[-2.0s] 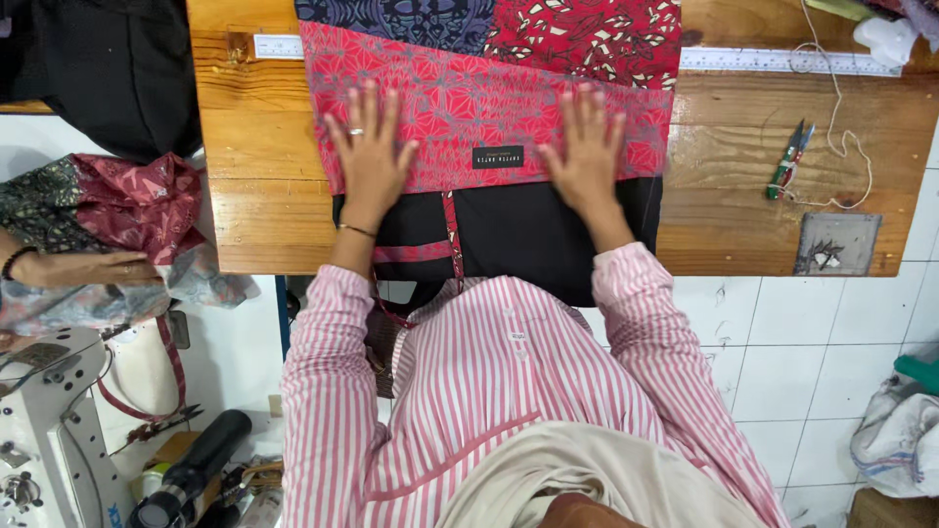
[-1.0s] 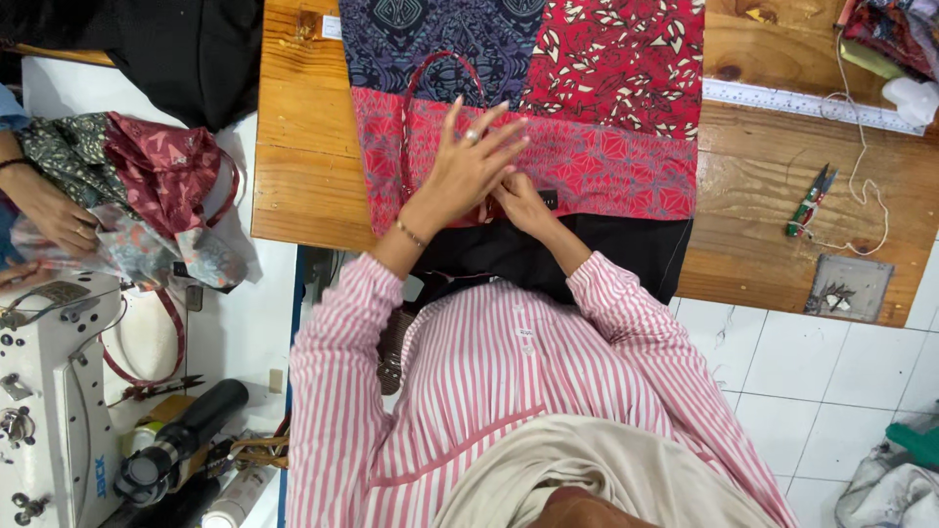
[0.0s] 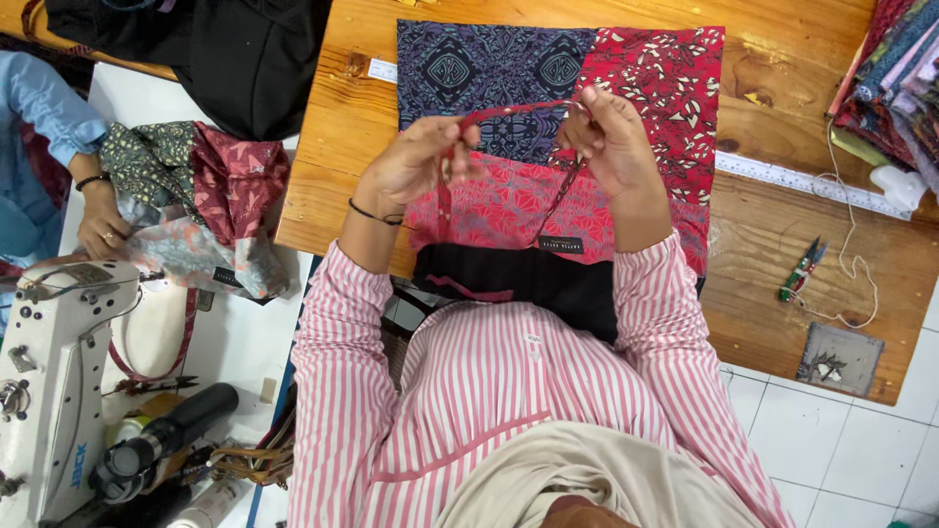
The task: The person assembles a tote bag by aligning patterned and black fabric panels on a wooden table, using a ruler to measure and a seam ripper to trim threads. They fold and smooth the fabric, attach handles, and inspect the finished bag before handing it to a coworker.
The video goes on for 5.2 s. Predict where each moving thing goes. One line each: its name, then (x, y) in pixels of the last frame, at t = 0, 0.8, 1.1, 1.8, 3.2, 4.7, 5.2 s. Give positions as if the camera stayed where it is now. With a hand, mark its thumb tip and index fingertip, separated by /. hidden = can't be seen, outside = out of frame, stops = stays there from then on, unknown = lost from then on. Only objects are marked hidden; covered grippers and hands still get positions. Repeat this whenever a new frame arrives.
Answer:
patchwork tote bag with black lining: (558, 173) (552, 200) (558, 202) (564, 197) (552, 169) (555, 224) (568, 218)
red and green thread snips: (803, 270) (803, 270) (803, 270) (808, 274) (515, 240) (826, 302) (826, 302)
left hand: (461, 123)/(483, 139) (406, 269)/(404, 265) (393, 238)/(399, 239) (459, 218)/(468, 226) (464, 216)/(491, 202) (376, 214)/(371, 231) (381, 206)/(371, 224)
right hand: (590, 93)/(586, 123) (681, 297)/(689, 288) (699, 282)/(701, 280) (816, 273)/(851, 271) (507, 254)/(531, 245) (758, 345)/(757, 350) (650, 327)/(659, 313)

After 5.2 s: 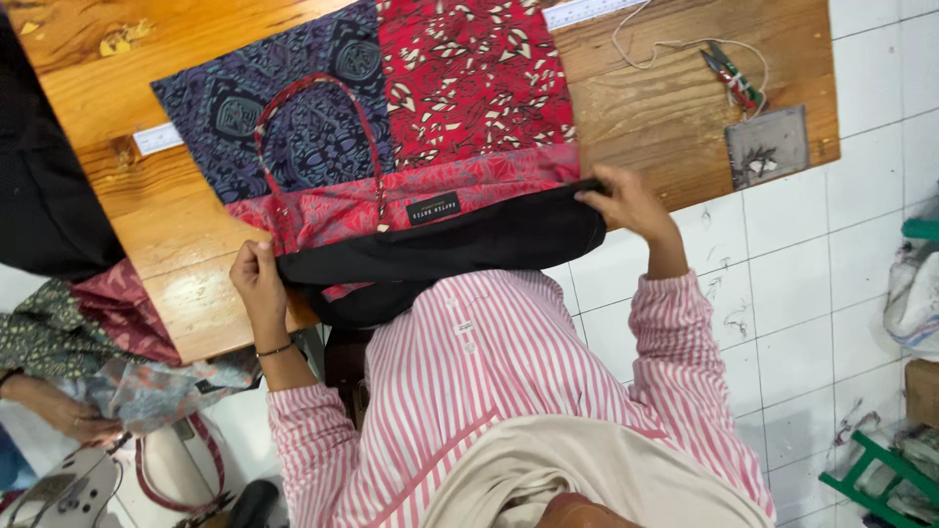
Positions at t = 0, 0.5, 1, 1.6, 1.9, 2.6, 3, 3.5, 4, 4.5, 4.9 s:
patchwork tote bag with black lining: (403, 161) (367, 90) (374, 93) (361, 66) (340, 89) (340, 89) (340, 89) (347, 77) (344, 52) (350, 49) (333, 39)
red and green thread snips: (732, 78) (732, 78) (732, 78) (732, 78) (732, 78) (722, 53) (775, 74) (421, 101) (396, 122) (397, 120) (379, 86)
left hand: (263, 238)/(267, 260) (335, 109)/(293, 57) (337, 227)/(278, 192) (336, 195)/(269, 166) (333, 140)/(318, 139) (381, 202)/(351, 150) (452, 214)/(450, 192) (384, 163)/(373, 170) (390, 167)/(379, 173) (379, 167)/(366, 164) (320, 181)/(305, 185)
right hand: (587, 195)/(588, 177) (442, 73)/(444, 12) (565, 56)/(589, 30) (835, 112)/(857, 112) (828, 242)/(882, 239) (720, 60)/(740, 21) (778, 58)/(777, 55) (426, 121)/(442, 97) (403, 141)/(419, 115) (395, 133)/(412, 114) (381, 104)/(401, 91)

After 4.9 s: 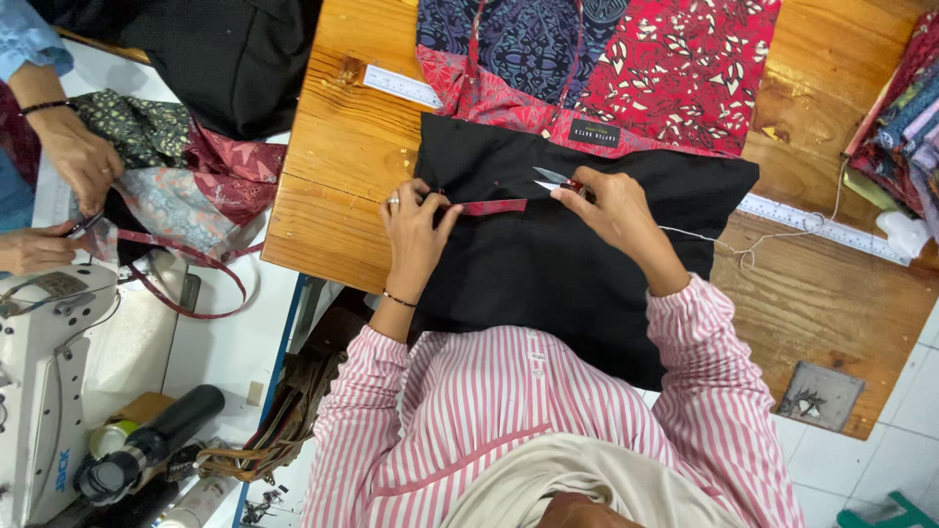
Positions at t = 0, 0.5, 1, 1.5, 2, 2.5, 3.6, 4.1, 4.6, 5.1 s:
patchwork tote bag with black lining: (580, 154) (579, 158) (580, 155) (570, 161) (570, 161) (570, 161) (561, 215) (536, 245) (556, 256) (556, 256)
red and green thread snips: (563, 183) (463, 206) (471, 197) (627, 267) (787, 339) stops
left hand: (461, 212)/(449, 208) (436, 202)/(425, 194) (438, 199)/(428, 190) (499, 226)/(492, 171) (499, 166)/(490, 122) (401, 227)/(371, 187) (572, 359)/(586, 310) (627, 257)/(631, 208) (632, 230)/(631, 179) (614, 267)/(629, 257)
right hand: (554, 195)/(571, 192) (462, 216)/(483, 214) (476, 203)/(493, 203) (640, 160)/(670, 153) (597, 218)/(628, 184) (663, 290)/(705, 288) (661, 206)/(694, 181) (626, 328)/(617, 325) (681, 490)/(669, 487) outside

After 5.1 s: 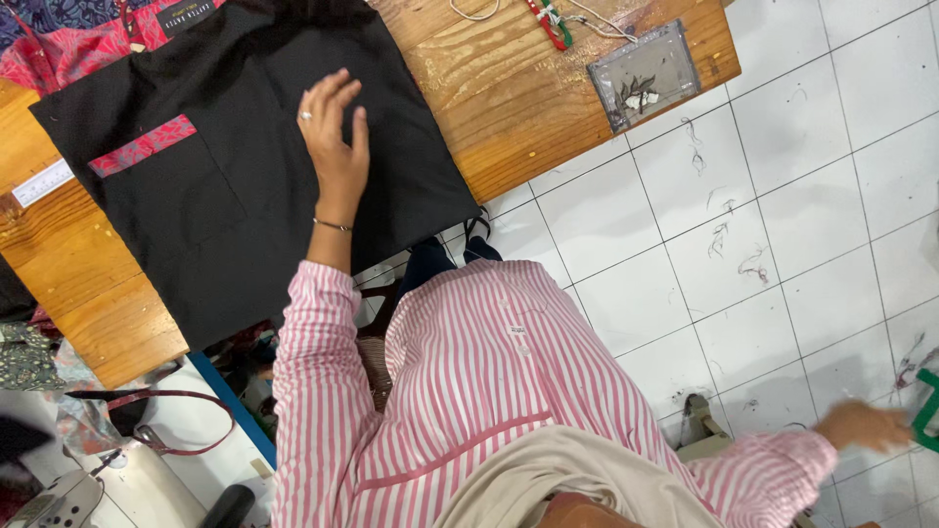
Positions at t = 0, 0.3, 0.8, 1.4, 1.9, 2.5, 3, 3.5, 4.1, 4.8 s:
patchwork tote bag with black lining: (249, 139) (249, 139) (249, 139) (249, 139) (249, 139) (249, 139) (249, 139) (249, 139) (249, 139) (351, 65)
left hand: (361, 107)/(357, 85) (417, 185)/(416, 160) (366, 215)/(360, 196) (378, 203)/(374, 182) (434, 228)/(446, 193) (418, 256)/(432, 221) (442, 240)/(456, 211) (444, 180)/(432, 143) (475, 98)/(450, 39) (317, 271)/(334, 257)
right hand: (879, 406)/outside (508, 233)/(504, 206) (822, 268)/(824, 271) (680, 204)/(673, 220) (526, 232)/(537, 192) (674, 169)/(677, 195) (548, 171)/(550, 150) (499, 121)/(507, 129) (631, 147)/(662, 118) (465, 125)/(478, 80)

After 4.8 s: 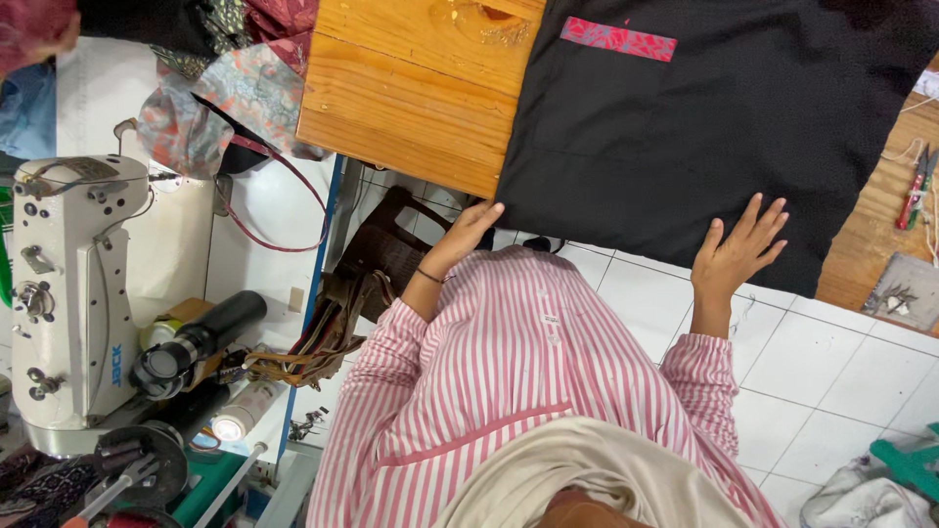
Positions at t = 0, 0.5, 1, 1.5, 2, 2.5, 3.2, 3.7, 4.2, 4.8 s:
left hand: (493, 208)/(505, 205) (391, 179)/(408, 197) (527, 207)/(529, 212) (281, 231)/(296, 238) (501, 195)/(495, 215) (431, 171)/(427, 188) (496, 205)/(495, 203) (449, 186)/(449, 190) (492, 190)/(494, 195) (488, 190)/(492, 199)
right hand: (717, 217)/(757, 197) (721, 230)/(758, 209) (747, 232)/(784, 209) (736, 228)/(774, 204) (733, 225)/(765, 199) (734, 220)/(766, 194) (788, 254)/(805, 241) (794, 240)/(815, 222) stops

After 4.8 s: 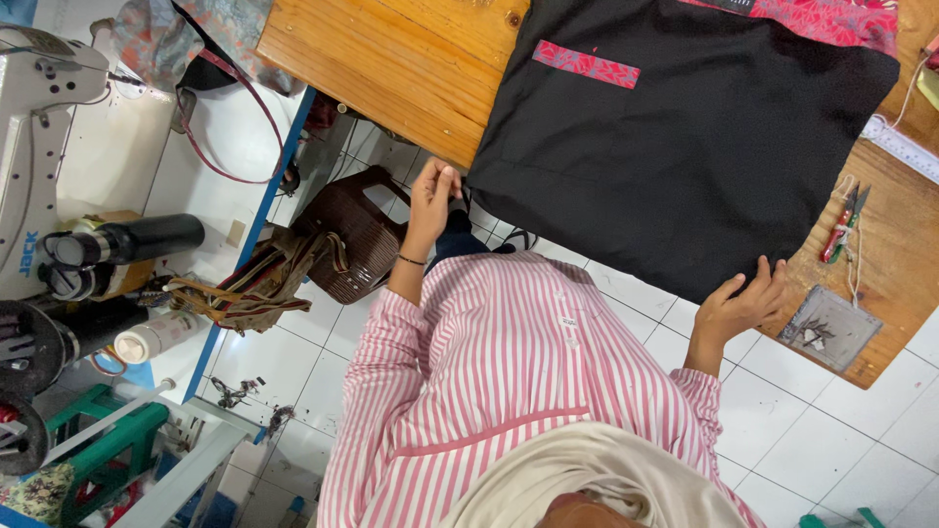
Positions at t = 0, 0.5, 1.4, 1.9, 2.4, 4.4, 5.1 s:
patchwork tote bag with black lining: (675, 132) (662, 122) (662, 134) (668, 64) (664, 18) outside (620, 96)
left hand: (449, 167)/(452, 179) (433, 195)/(432, 182) (445, 213)/(443, 209) (411, 216)/(408, 217) (354, 207)/(360, 231) outside (471, 189)/(478, 175)
right hand: (738, 276)/(760, 259) (749, 286)/(784, 285) (571, 146)/(589, 106) (520, 28)/outside outside outside (635, 209)/(674, 182)

